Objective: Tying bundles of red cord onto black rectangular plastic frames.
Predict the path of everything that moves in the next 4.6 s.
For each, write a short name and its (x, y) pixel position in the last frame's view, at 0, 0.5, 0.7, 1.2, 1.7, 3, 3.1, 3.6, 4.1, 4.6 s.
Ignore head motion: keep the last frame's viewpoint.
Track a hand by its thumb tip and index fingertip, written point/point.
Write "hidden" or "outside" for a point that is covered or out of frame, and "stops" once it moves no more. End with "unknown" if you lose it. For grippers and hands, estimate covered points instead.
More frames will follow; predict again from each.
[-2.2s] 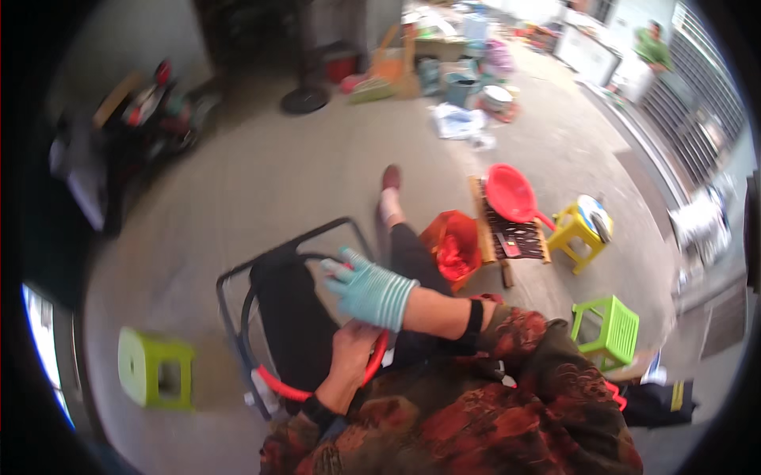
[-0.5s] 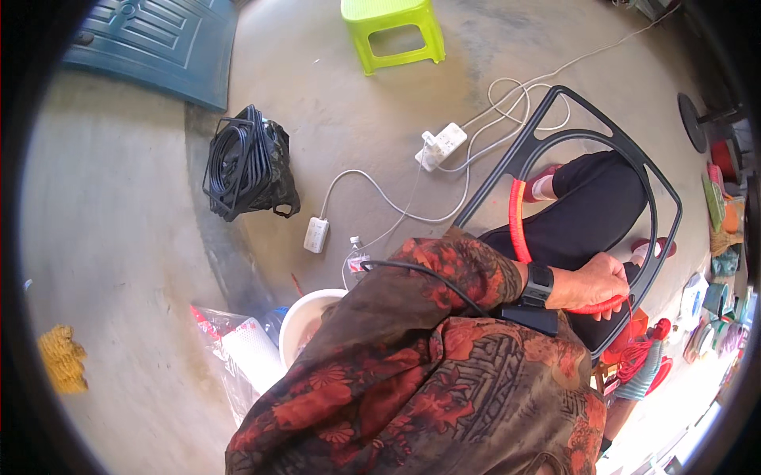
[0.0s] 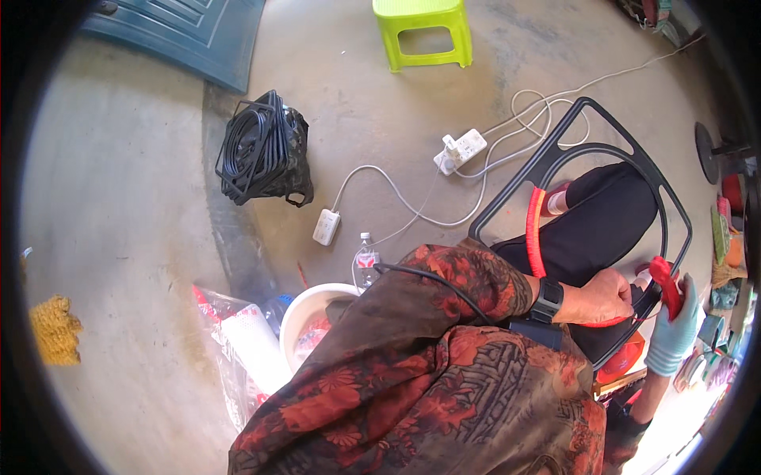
black rectangular plastic frame: (589, 228) (587, 227) (587, 229) (593, 237) (614, 267) (606, 272) (606, 268) (609, 269) (612, 274) (605, 269)
bundle of red cord: (667, 286) (629, 287) (616, 333) (649, 415) (590, 452) (618, 331) (619, 317) (611, 376) (608, 474) (640, 303)
left hand: (629, 311)/(621, 311) (628, 307)/(621, 305) (631, 308)/(627, 306) (616, 322)/(610, 326) (618, 318)/(607, 329) (604, 334)/(602, 333) (604, 331)/(600, 330) (615, 328)/(609, 332) (615, 326)/(608, 333) (604, 328)/(602, 326)
right hand: (672, 306)/(689, 278) (653, 298)/(656, 278) (622, 339)/(633, 319) (667, 412)/(661, 404) (602, 450)/(604, 440) (609, 320)/(622, 293) (624, 316)/(636, 296) (607, 380)/(622, 360) outside/(626, 463) (650, 320)/(660, 304)

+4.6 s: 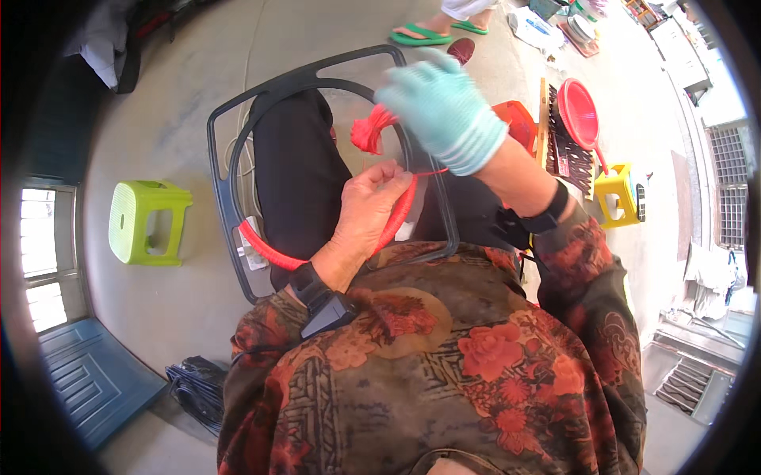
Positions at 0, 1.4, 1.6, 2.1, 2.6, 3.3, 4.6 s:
black rectangular plastic frame: (328, 169) (329, 166) (329, 166) (320, 172) (319, 173) (310, 173) (308, 185)
bundle of red cord: (376, 128) (624, 166) (563, 96) (380, 158) (444, 187) (586, 139) (470, 161)
right hand: (408, 112)/(387, 97) (634, 149)/(613, 138) (566, 79)/(562, 73) (379, 150)/(364, 134) (440, 207)/(436, 175) (592, 111)/(581, 106) (456, 119)/(463, 135)

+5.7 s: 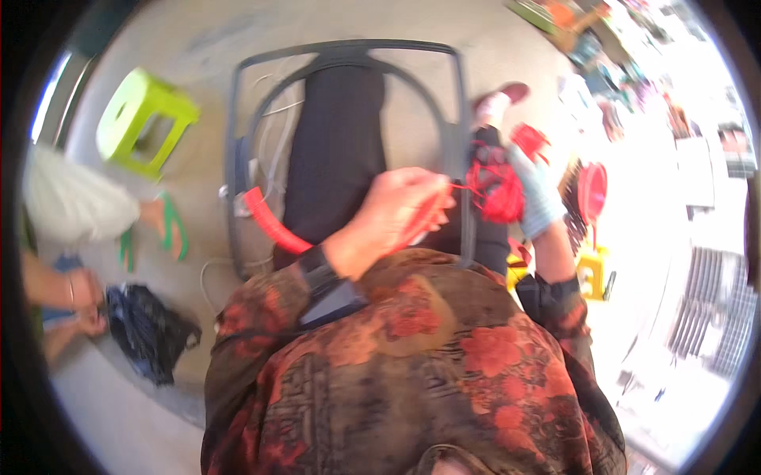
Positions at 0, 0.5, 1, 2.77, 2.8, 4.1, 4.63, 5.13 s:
black rectangular plastic frame: (351, 154) (370, 145) (364, 140) (342, 165) (343, 164) (427, 156) (453, 136) (456, 166)
bundle of red cord: (499, 180) (469, 112) (450, 99) (574, 111) (576, 117) (523, 242) (529, 235) (477, 173)
left hand: (443, 179)/(447, 193) (444, 174)/(448, 185) (438, 170)/(444, 181) (449, 175)/(452, 186) (449, 175)/(452, 185) (478, 168)/(486, 179) (499, 160)/(500, 168) (496, 229)/(493, 230)
right hand: (513, 152)/(506, 150) (474, 94)/(485, 81) (441, 105)/(448, 95) (510, 117)/(489, 114) (511, 120)/(490, 117) (525, 233)/(527, 223) (538, 222)/(541, 216) (524, 148)/(495, 143)

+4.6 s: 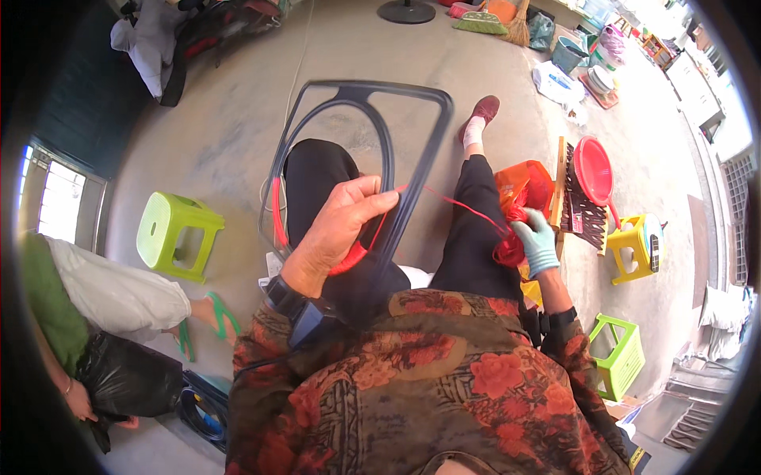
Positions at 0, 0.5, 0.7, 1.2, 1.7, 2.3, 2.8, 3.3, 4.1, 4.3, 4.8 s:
black rectangular plastic frame: (345, 190) (376, 208) (370, 210) (327, 214) (312, 221) (228, 220) (324, 222) (359, 209) (326, 212) (319, 218) (319, 204)
bundle of red cord: (512, 235) (406, 205) (449, 221) (386, 168) (418, 190) (451, 214) (561, 227) (425, 174) (487, 192) (541, 231) (523, 232)
left hand: (391, 190)/(401, 195) (434, 246)/(436, 247) (435, 246)/(439, 246) (380, 226)/(385, 235) (363, 216)/(365, 228) (189, 194)/(204, 189) (358, 201)/(367, 203) (419, 220)/(427, 224) (375, 205)/(384, 208) (372, 202)/(379, 204) (385, 210)/(394, 213)
right hand: (516, 220)/(518, 212) (437, 163)/(414, 171) (453, 166)/(401, 168) (451, 165)/(441, 169) (404, 233)/(402, 243) (468, 231)/(465, 223) (577, 211)/(576, 208) (452, 153)/(448, 154) (514, 156)/(491, 156) (559, 188)/(537, 195) (525, 201)/(518, 205)

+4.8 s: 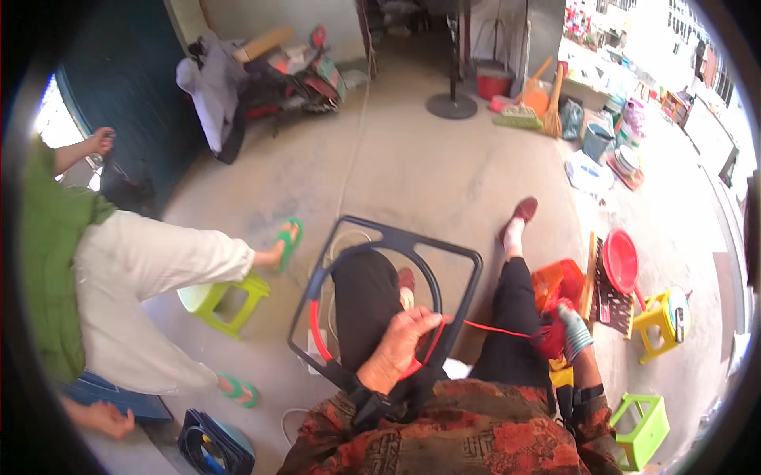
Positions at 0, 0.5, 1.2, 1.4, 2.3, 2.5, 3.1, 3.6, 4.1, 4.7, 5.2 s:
black rectangular plastic frame: (380, 306) (416, 308) (373, 319) (371, 316) (405, 311) (406, 308) (362, 320) (385, 312) (401, 307) (363, 313) (388, 313)
bundle of red cord: (553, 332) (473, 312) (548, 319) (577, 354) (469, 319) (481, 318) (562, 319) (521, 287) (481, 314) (531, 299) (560, 316)
left hand: (437, 317)/(444, 320) (476, 334)/(484, 335) (431, 315)/(441, 320) (428, 317)/(436, 319) (465, 329)/(475, 327) (465, 332)/(473, 334) (418, 308)/(429, 315) (445, 316)/(451, 322) (465, 325)/(477, 328) (420, 308)/(432, 314) (440, 315)/(446, 321)
right hand: (556, 305)/(549, 308) (483, 269)/(458, 278) (567, 287)/(551, 290) (588, 327)/(572, 338) (474, 279)/(442, 287) (477, 295)/(447, 282) (583, 291)/(564, 289) (518, 288)/(523, 283) (478, 272)/(437, 275) (553, 269)/(532, 270) (574, 288)/(562, 293)

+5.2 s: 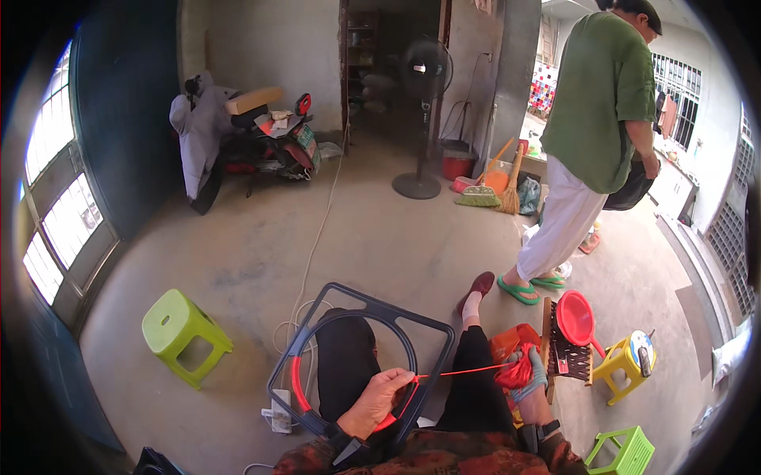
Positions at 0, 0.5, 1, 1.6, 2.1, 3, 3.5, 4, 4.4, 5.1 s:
black rectangular plastic frame: (359, 370) (382, 367) (380, 367) (361, 370) (366, 370) (372, 369) (353, 370) (368, 370) (385, 370) (372, 369)
bundle of red cord: (517, 370) (411, 364) (447, 369) (491, 399) (489, 371) (441, 358) (562, 376) (482, 349) (440, 377) (472, 354)
left hand: (407, 372)/(412, 378) (435, 382)/(443, 382) (432, 384)/(442, 385) (410, 376)/(419, 380) (416, 377)/(422, 382) (423, 381)/(430, 384) (405, 374)/(411, 377) (422, 380)/(426, 386) (435, 385)/(443, 386) (426, 381)/(433, 387)
right hand: (529, 345)/(518, 350) (437, 333)/(421, 336) (447, 357)/(421, 349) (507, 372)/(494, 376) (498, 354)/(501, 350) (455, 348)/(436, 344) (575, 353)/(562, 360) (486, 345)/(487, 343) (441, 340)/(413, 348) (493, 341)/(478, 338)

